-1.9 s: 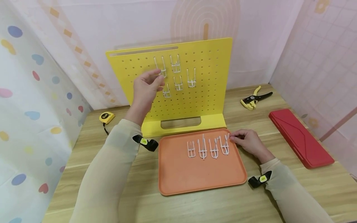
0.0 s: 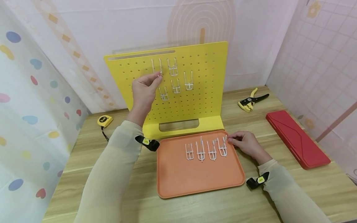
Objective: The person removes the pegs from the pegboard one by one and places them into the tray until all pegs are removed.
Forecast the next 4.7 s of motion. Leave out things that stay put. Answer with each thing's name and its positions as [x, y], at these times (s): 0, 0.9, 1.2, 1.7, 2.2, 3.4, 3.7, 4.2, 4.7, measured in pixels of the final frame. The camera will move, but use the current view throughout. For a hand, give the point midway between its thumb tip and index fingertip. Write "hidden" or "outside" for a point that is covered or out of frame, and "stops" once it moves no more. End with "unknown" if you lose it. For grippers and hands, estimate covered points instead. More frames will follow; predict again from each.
white wire peg hook: [158, 71] [156, 88] [155, 110] [154, 131] [164, 140] [179, 156] stops
left hand: [154, 76] [147, 92] [142, 105] [141, 122] [154, 130] [172, 147] [172, 149] stops

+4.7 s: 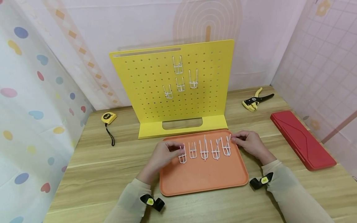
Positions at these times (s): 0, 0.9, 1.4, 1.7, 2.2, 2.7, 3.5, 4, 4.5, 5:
white wire peg hook: [168, 93] [168, 93] [168, 93] [168, 93] [168, 93] [168, 94] [164, 124] [169, 150] [171, 154] [172, 154]
left hand: [176, 149] [155, 109] [157, 98] [160, 96] [162, 95] [161, 95] [154, 124] [159, 146] [164, 148] [165, 147]

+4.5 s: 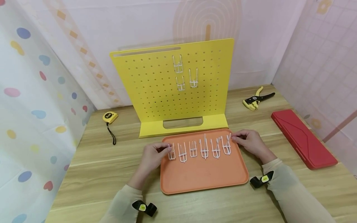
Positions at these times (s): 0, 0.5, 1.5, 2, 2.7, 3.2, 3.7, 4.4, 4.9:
left hand: [164, 147] [165, 146] [163, 145] [151, 150] [155, 151] [154, 151] stops
right hand: [222, 136] [222, 136] [223, 136] [223, 137] [222, 137] [221, 138] [220, 139] [217, 114] [193, 90]

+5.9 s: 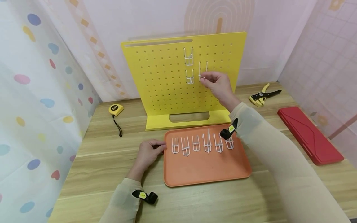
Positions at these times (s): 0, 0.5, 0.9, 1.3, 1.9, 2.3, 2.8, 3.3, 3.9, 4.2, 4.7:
white wire peg hook: [203, 74] [203, 73] [201, 79] [194, 114] [178, 160] [178, 168] stops
right hand: [192, 78] [193, 79] [193, 85] [191, 116] [169, 157] [167, 163] [167, 165] [167, 166] [167, 164] [170, 156] [186, 122]

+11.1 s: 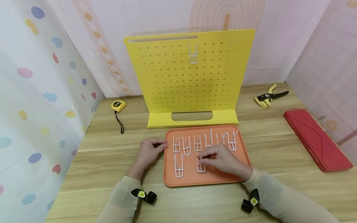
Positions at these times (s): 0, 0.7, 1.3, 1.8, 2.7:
right hand: [190, 159] [191, 161] [192, 157] [203, 129] [190, 60]

